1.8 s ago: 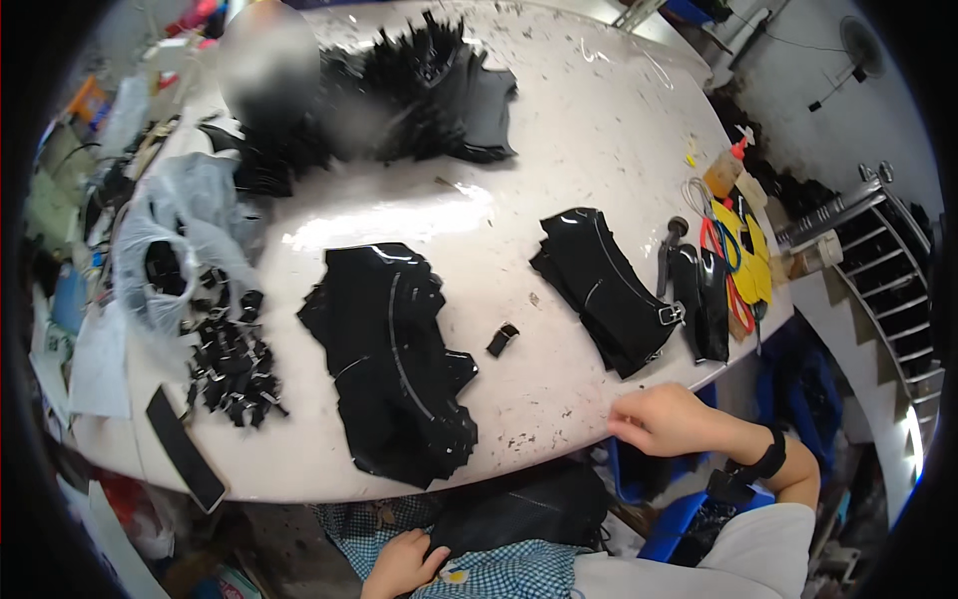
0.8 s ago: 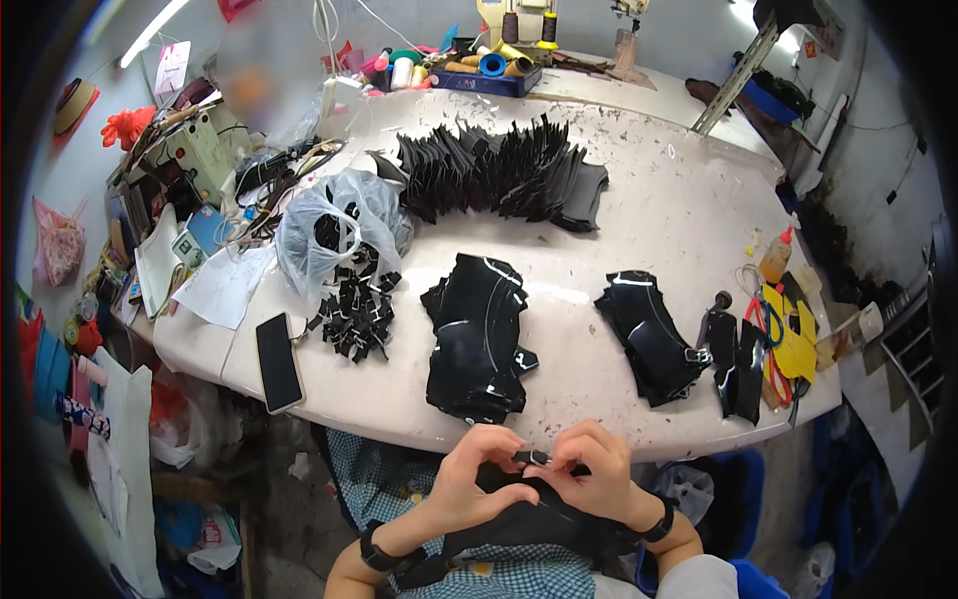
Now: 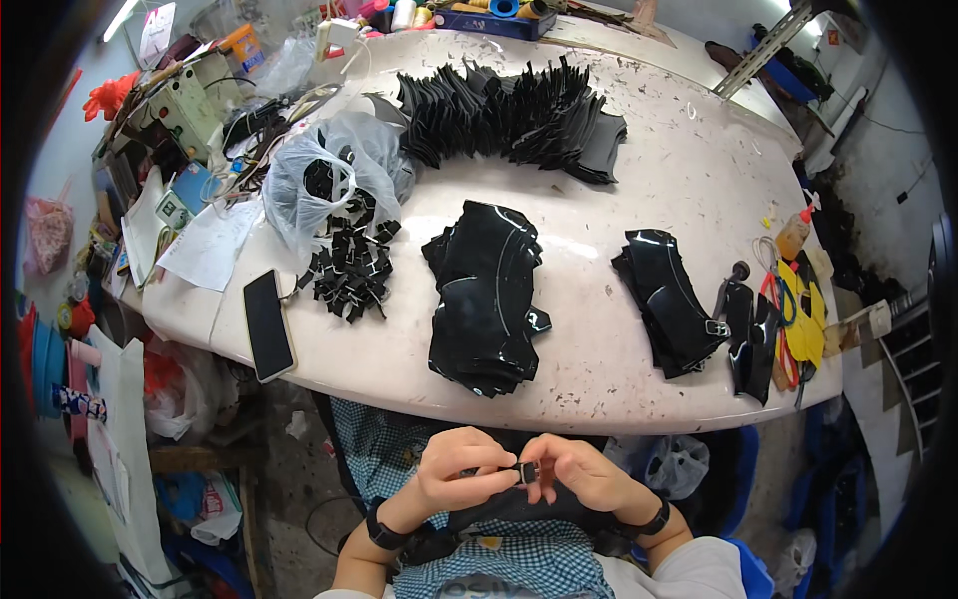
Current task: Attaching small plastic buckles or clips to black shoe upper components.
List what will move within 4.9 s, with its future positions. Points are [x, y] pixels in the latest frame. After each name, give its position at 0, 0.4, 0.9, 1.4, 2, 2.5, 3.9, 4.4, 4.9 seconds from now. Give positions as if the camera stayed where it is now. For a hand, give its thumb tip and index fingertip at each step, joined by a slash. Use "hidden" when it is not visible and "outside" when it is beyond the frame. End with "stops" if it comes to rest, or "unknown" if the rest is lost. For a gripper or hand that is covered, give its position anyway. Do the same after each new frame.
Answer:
small buckle with black strap: [525, 473] [534, 446] [536, 441] [550, 434] [537, 419] [531, 426] hidden hidden [511, 422]
glossy black shoe upper: [486, 299] [486, 299] [486, 299] [493, 296] [490, 332] [482, 359] [501, 349] [460, 380] [464, 363]
left hand: [507, 473]/[512, 473] [520, 460]/[528, 441] [530, 451]/[526, 445] [468, 326]/[442, 313] [488, 391]/[456, 368] [517, 443]/[525, 426] [517, 437]/[524, 421] [511, 448]/[512, 415] [505, 432]/[505, 422]
right hand: [554, 462]/[525, 472] [535, 462]/[543, 460] [537, 450]/[543, 442] [544, 444]/[552, 439] [536, 433]/[538, 429] [537, 436]/[542, 432] [530, 442]/[530, 419] [521, 441]/[525, 425] [521, 436]/[533, 429]

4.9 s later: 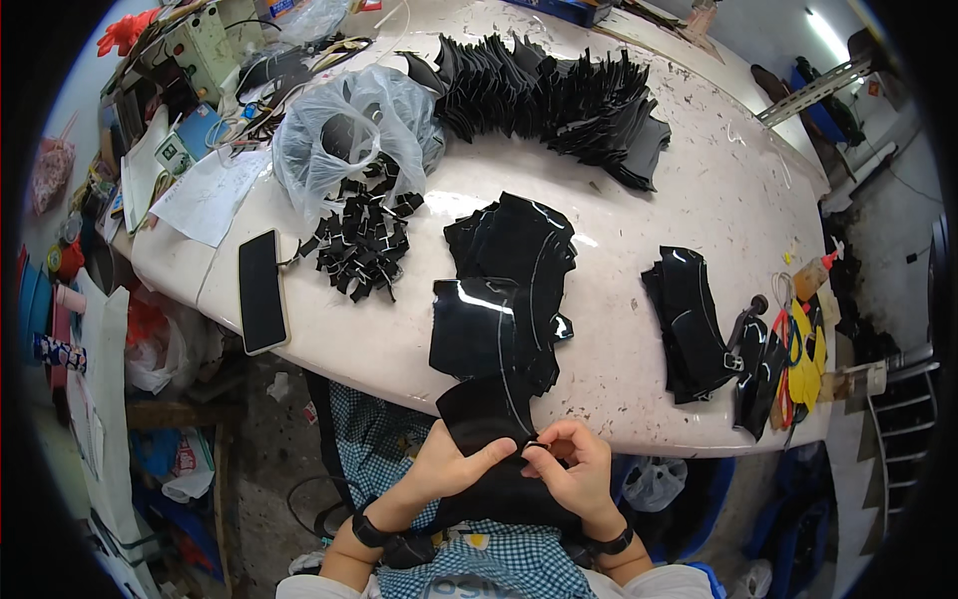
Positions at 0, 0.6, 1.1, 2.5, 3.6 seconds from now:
small buckle with black strap: [534, 446] [547, 452] hidden [738, 370] [738, 370]
glossy black shoe upper: [482, 367] [490, 362] [690, 326] stops
small buckle with black strap: hidden hidden hidden [441, 360] [518, 456]
left hand: [514, 444]/[515, 432] [513, 450]/[513, 434] [502, 469]/[506, 456] [425, 380]/[419, 358] [486, 462]/[484, 433]
right hand: [528, 448]/[541, 441] [524, 457]/[533, 433] [732, 361]/[740, 350] [614, 502]/[611, 500] [518, 464]/[520, 465]

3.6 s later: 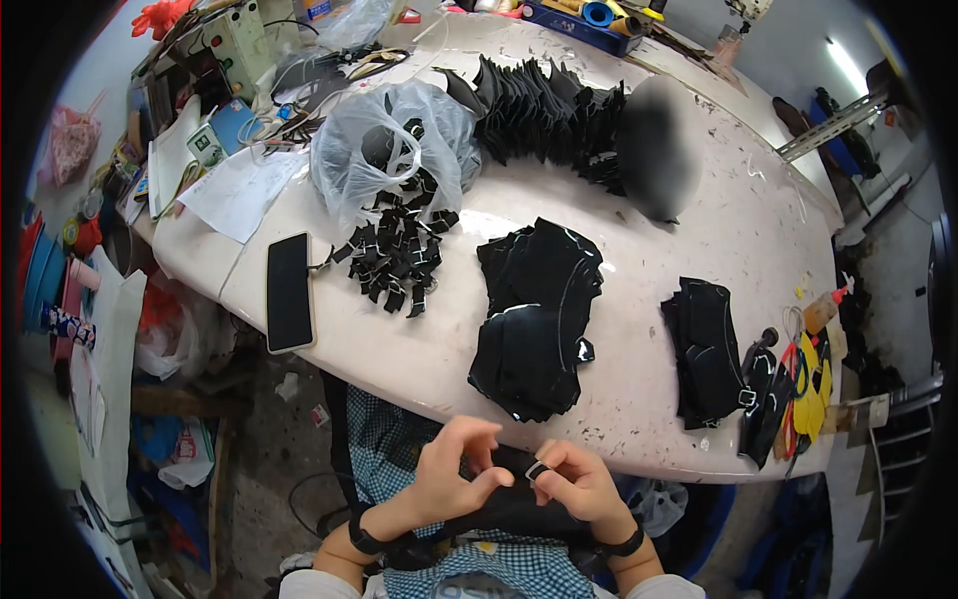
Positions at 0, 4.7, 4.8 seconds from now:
small buckle with black strap: [536, 470] [748, 394] [748, 394]
right hand: [535, 478]/[536, 479] [740, 428]/[737, 420] [733, 429]/[730, 422]

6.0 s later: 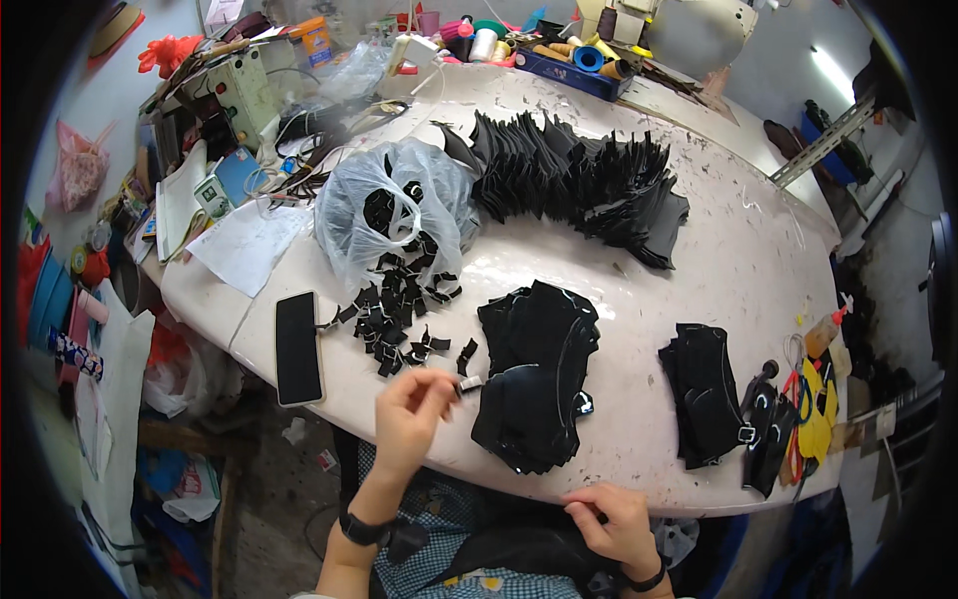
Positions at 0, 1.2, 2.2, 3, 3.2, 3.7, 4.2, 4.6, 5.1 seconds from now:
small buckle with black strap: [469, 385] [566, 500] [583, 490] [579, 497] [576, 494] [572, 500] [575, 503] [580, 491] [586, 491]
glossy black shoe upper: [536, 377] [536, 377] [557, 377] [527, 403] [505, 430] [506, 436] [511, 440] [642, 549] [498, 441]
left hand: [447, 384]/[452, 380] [552, 512]/[554, 498] [522, 416]/[507, 410] [530, 470]/[515, 438] [545, 509]/[543, 463] [545, 513]/[542, 475] [543, 511]/[547, 485] [552, 535]/[572, 508] [533, 512]/[549, 494]
right hand: [570, 505]/[568, 499] [559, 499]/[562, 498] [576, 495]/[579, 496] [560, 501]/[564, 500] [562, 502]/[566, 501] [561, 504]/[567, 499] [556, 511]/[569, 498] [559, 499]/[572, 479] [553, 511]/[558, 490]

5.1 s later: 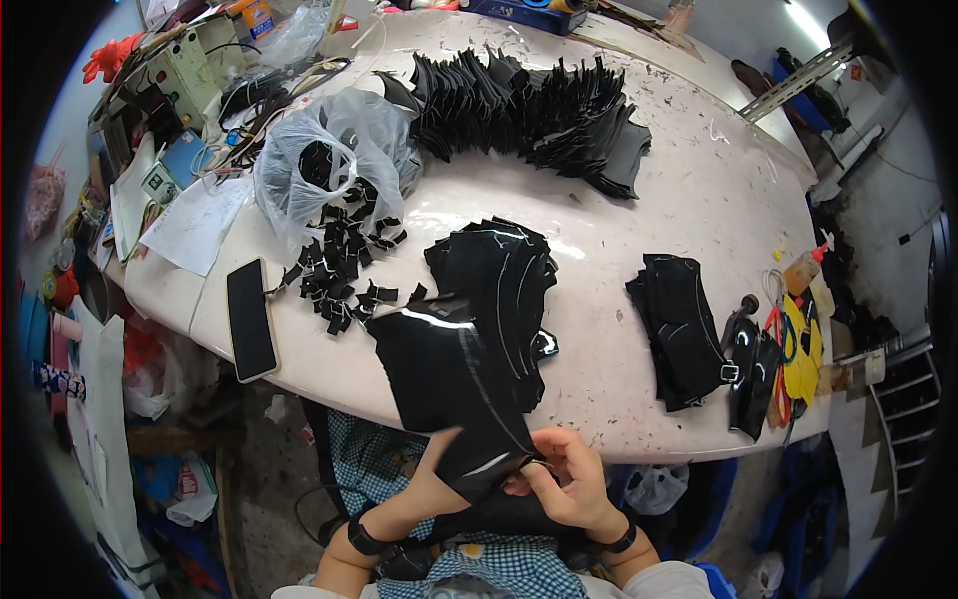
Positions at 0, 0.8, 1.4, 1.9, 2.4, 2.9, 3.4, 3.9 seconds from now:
small buckle with black strap: [533, 447] [535, 447] [545, 459] [624, 426] [683, 394] stops
glossy black shoe upper: [452, 392] [458, 398] [469, 398] [566, 359] [678, 334] stops
small buckle with black strap: [418, 295] [418, 295] [418, 295] [418, 295] [418, 295] [437, 358] [540, 444] [539, 449]
left hand: [502, 469]/[517, 447] [509, 472]/[510, 437] [519, 464]/[519, 447] [527, 476]/[527, 451] [408, 345]/[407, 333] [422, 364]/[429, 357] [520, 449]/[526, 435] [528, 458]/[530, 438]
right hand: [524, 466]/[527, 442] [531, 453]/[552, 436] [548, 458]/[560, 448] [634, 422]/[639, 410] [724, 382]/[735, 370] [620, 421]/[623, 418] [530, 455]/[540, 431] [545, 447]/[542, 443]

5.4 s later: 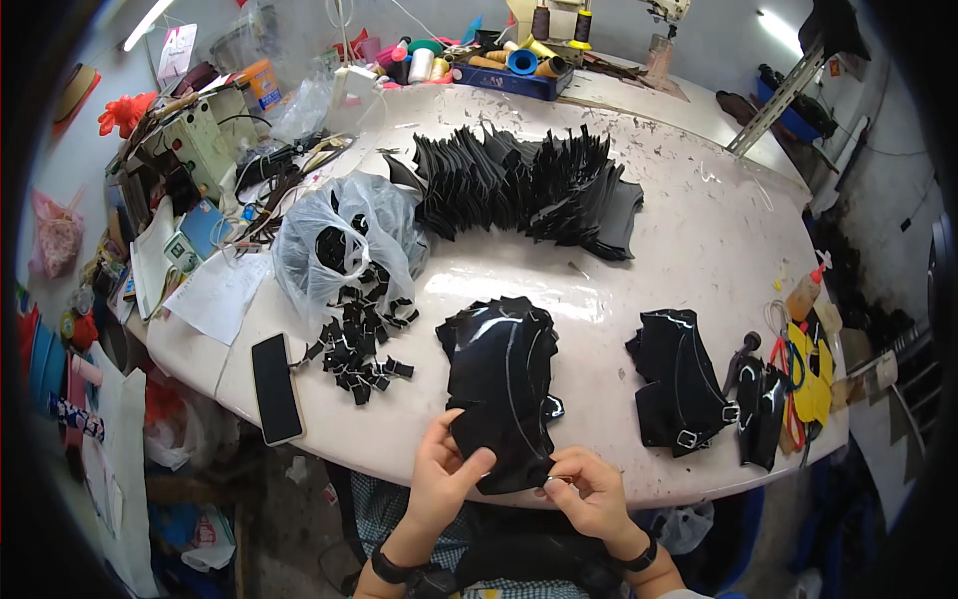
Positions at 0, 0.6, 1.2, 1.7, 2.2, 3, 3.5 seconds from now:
small buckle with black strap: [549, 482] [541, 483] [550, 502] hidden hidden [547, 497] [540, 492]
glossy black shoe upper: [498, 401] [492, 434] [513, 442] [484, 447] [481, 463] [484, 465] [477, 450]
left hand: [492, 449]/[476, 415] [524, 493]/[519, 464] [521, 514]/[522, 497] [501, 511]/[508, 489] [521, 511]/[521, 490] [519, 521]/[527, 490] [518, 495]/[519, 479]
right hand: [544, 486]/[546, 479] [541, 491]/[548, 483] [534, 502]/[539, 486] [534, 509]/[540, 497] [532, 510]/[532, 488] [538, 502]/[547, 488] [534, 498]/[556, 486]

